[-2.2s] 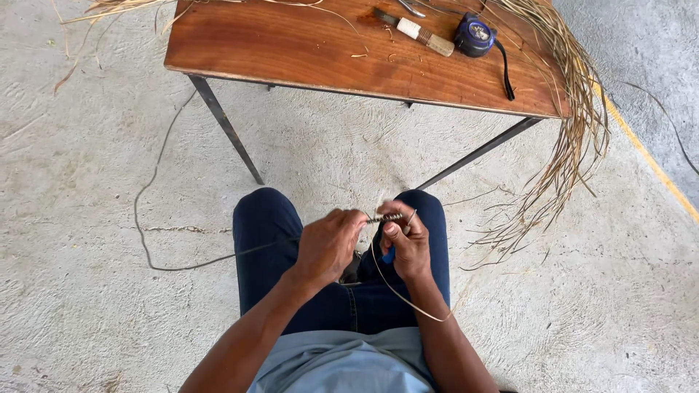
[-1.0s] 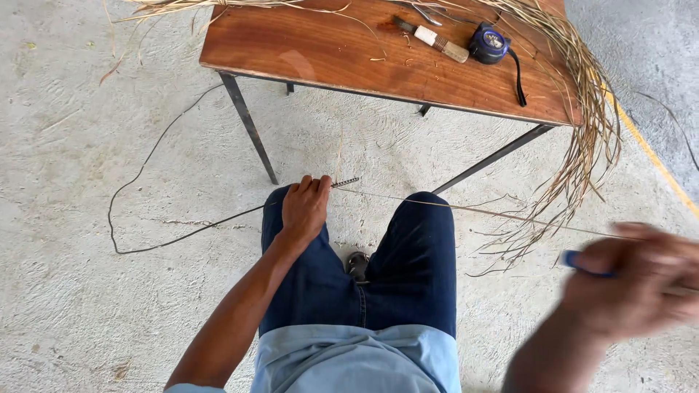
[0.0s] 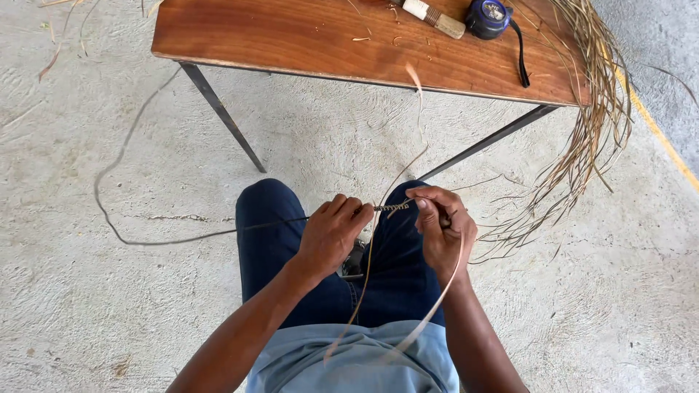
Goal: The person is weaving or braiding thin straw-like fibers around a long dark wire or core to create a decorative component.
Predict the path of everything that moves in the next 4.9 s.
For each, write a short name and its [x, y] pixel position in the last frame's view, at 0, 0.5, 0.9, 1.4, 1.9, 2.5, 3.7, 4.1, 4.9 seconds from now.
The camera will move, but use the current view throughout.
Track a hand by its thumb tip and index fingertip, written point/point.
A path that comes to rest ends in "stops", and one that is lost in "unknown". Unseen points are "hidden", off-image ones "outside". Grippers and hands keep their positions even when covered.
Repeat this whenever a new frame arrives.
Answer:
long dark wire with braided end: [388, 207] [386, 213] [385, 216] [386, 226] [388, 243] [373, 248] [364, 273] [364, 279] [364, 283]
thin straw strand: [369, 262] [368, 266] [368, 269] [387, 278] [389, 285] [378, 298] [343, 310] stops
blue-handled tool: [444, 221] [426, 217] [423, 217] [408, 212] [438, 192] hidden hidden hidden hidden
knife with white-taped handle: [426, 14] [426, 14] [426, 14] [426, 14] [426, 14] [413, 1] [405, 244] [411, 235] [415, 237]
left hand: [363, 221]/[369, 208] [370, 226]/[370, 213] [364, 226]/[368, 215] [374, 233]/[376, 223] [382, 236]/[369, 232] [368, 210]/[375, 217] [374, 220]/[379, 237] [376, 225]/[379, 242] [375, 226]/[377, 243]
right hand: [423, 199]/[421, 192] [405, 199]/[403, 193] [402, 203]/[399, 196] [387, 202]/[397, 206] [414, 177]/[413, 199] [425, 35]/[422, 23] [395, 229]/[383, 208] [404, 223]/[393, 205] [406, 231]/[396, 208]

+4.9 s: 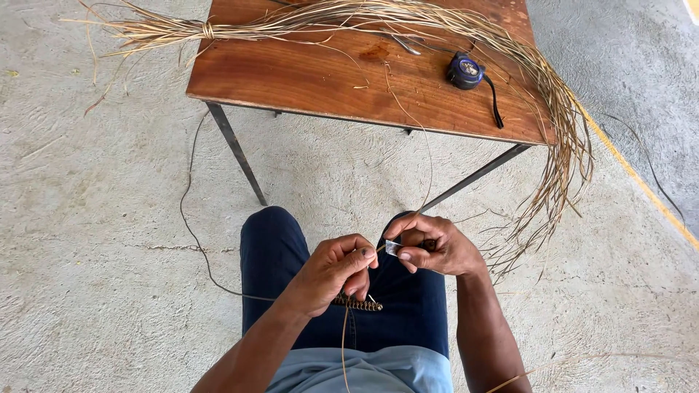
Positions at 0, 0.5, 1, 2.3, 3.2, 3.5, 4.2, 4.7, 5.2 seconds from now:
long dark wire with braided end: [360, 305] [341, 297] [359, 298] [349, 273] [373, 227] [372, 221] [355, 194] [329, 189] [334, 207]
thin straw strand: [344, 333] [335, 332] [337, 332] [333, 317] [354, 279] [352, 280] [362, 235] [459, 216] [423, 296]
knife with white-taped handle: [405, 250] [443, 222] [395, 250] [404, 71] stops
left hand: [370, 249]/[372, 267] [348, 245]/[354, 259] [364, 247]/[370, 262] [348, 225]/[355, 237] [359, 229]/[354, 227] [359, 227]/[354, 223] [340, 205]/[338, 200] [314, 197]/[314, 190] [319, 213]/[320, 205]
right hand: [399, 255]/[389, 234] [432, 230]/[422, 213] [386, 248]/[377, 232] [405, 52]/[411, 44] [392, 229]/[394, 221] [390, 222]/[392, 214] [397, 240]/[389, 239] [694, 298]/[669, 278] [687, 277]/[688, 274]

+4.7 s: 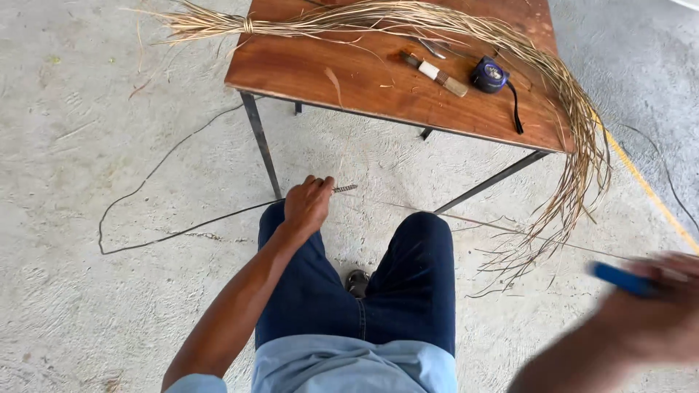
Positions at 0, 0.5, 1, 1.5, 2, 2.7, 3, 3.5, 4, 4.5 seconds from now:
long dark wire with braided end: [343, 189] [348, 206] [372, 221] [370, 226] [370, 232] [370, 230] [374, 240] [382, 223] [366, 216] [357, 214]
thin straw strand: [470, 221] [431, 296] [363, 284] [355, 285] [359, 293] [367, 283] [378, 290] [375, 187] [401, 250] [408, 271]
blue-handled tool: [625, 279] hidden hidden hidden hidden hidden hidden hidden [436, 280] [477, 308]
left hand: [328, 195]/[328, 189] [332, 211]/[334, 203] [355, 230]/[358, 218] [356, 234]/[357, 227] [357, 241]/[359, 232] [367, 239]/[360, 229] [368, 244]/[362, 239] [370, 231]/[360, 228] [354, 223]/[349, 218] [345, 221]/[340, 216]
right hand: outside/[679, 293] [697, 292]/[697, 289] [381, 211]/[377, 205] [378, 217]/[373, 211] [372, 222]/[370, 218] [382, 233]/[382, 227] [384, 242]/[383, 236] [393, 236]/[388, 236] [478, 285]/[465, 278] [567, 370]/[540, 347]

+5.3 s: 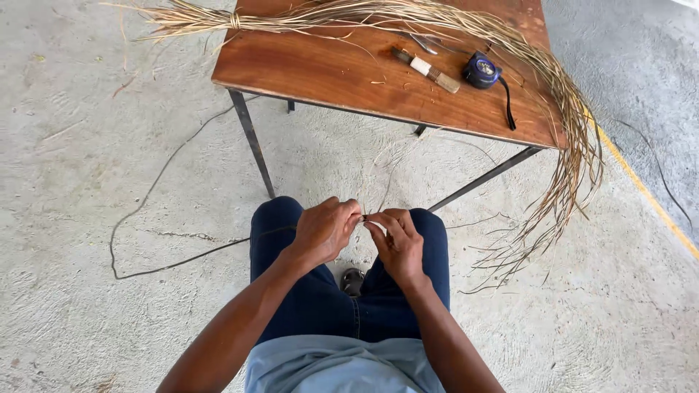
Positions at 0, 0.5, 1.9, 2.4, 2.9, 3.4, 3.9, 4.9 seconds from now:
long dark wire with braided end: [365, 218] [355, 198] [373, 225] [369, 228] [373, 226] [376, 236] [372, 199] [353, 200]
thin straw strand: [388, 186] [433, 272] [379, 295] [384, 290] [377, 184] [346, 233] [334, 210] [402, 289]
left hand: [361, 219]/[357, 218] [344, 202]/[339, 199] [361, 236]/[363, 224] [363, 234]/[361, 225] [368, 233]/[372, 222] [363, 241]/[377, 227] [353, 215]/[360, 198] [334, 205]/[333, 202]
right hand: [368, 227]/[371, 217] [437, 283]/[427, 276] [377, 218]/[375, 216] [374, 220]/[372, 216] [381, 232]/[383, 223] [371, 213]/[368, 209] [365, 221]/[359, 213] [497, 230]/[466, 221]

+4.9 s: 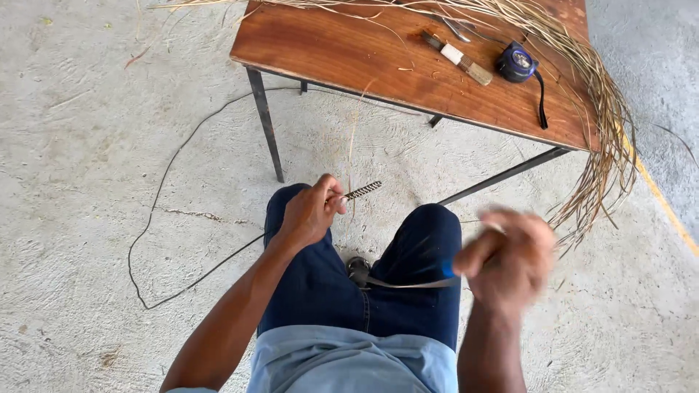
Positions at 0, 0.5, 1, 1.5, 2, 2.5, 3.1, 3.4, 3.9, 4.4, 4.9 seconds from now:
long dark wire with braided end: [360, 191] [371, 217] [377, 218] [378, 207] [362, 193] [375, 227] [377, 230] [377, 231] [374, 234] [370, 222] [382, 233]
thin straw strand: [410, 286] [400, 159] [381, 175] [433, 183] [360, 169] [382, 299] [383, 294] [381, 294] [372, 299] [377, 178] [382, 178]
left hand: [340, 195]/[339, 192] [367, 219]/[362, 215] [365, 220]/[361, 217] [362, 211]/[356, 211] [349, 200]/[344, 197] [368, 231]/[361, 226] [368, 236]/[364, 229] [365, 239]/[364, 229] [363, 237]/[360, 233] [366, 223]/[359, 220] [368, 237]/[374, 224]
right hand: [517, 232]/[483, 221] [386, 220]/[384, 215] [384, 217]/[389, 208] [379, 228]/[376, 224] [474, 312]/[474, 287] [386, 212]/[381, 210] [382, 218]/[380, 218] [380, 221]/[378, 222] [386, 221]/[384, 214] [383, 227]/[382, 220] [377, 210]/[376, 210]

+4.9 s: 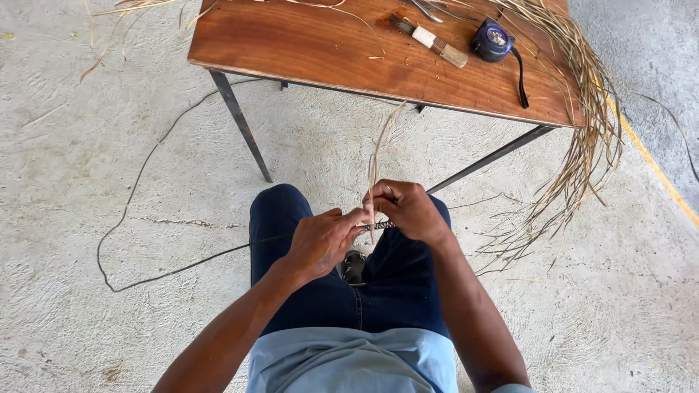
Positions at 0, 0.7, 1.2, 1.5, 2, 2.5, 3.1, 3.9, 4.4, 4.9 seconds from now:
long dark wire with braided end: [377, 226] [387, 197] [360, 190] [390, 201] [387, 221] [382, 200] [382, 195] [361, 221] [331, 202] [347, 182]
thin straw strand: [374, 169] [356, 152] [422, 253] [376, 270] [376, 284] [376, 242] [436, 221] [359, 188] [336, 159] [402, 246]
blue-handled tool: hidden hidden [482, 288] [409, 265] [391, 259] hidden hidden hidden hidden hidden
left hand: [362, 230]/[368, 217] [362, 211]/[374, 191] [346, 199]/[349, 183] [372, 212]/[368, 203] [378, 229]/[369, 228] [364, 209]/[358, 209] [364, 202]/[356, 201] [347, 221]/[341, 219] [325, 207]/[320, 207] [332, 189]/[327, 187]
right hand: [371, 203]/[369, 202] [380, 219]/[375, 214] [505, 273]/[501, 255] [424, 207]/[416, 205] [409, 218]/[400, 216] [376, 228]/[379, 219] [373, 220]/[375, 210] [359, 195]/[364, 189] [335, 214]/[332, 207] [436, 261]/[428, 247]

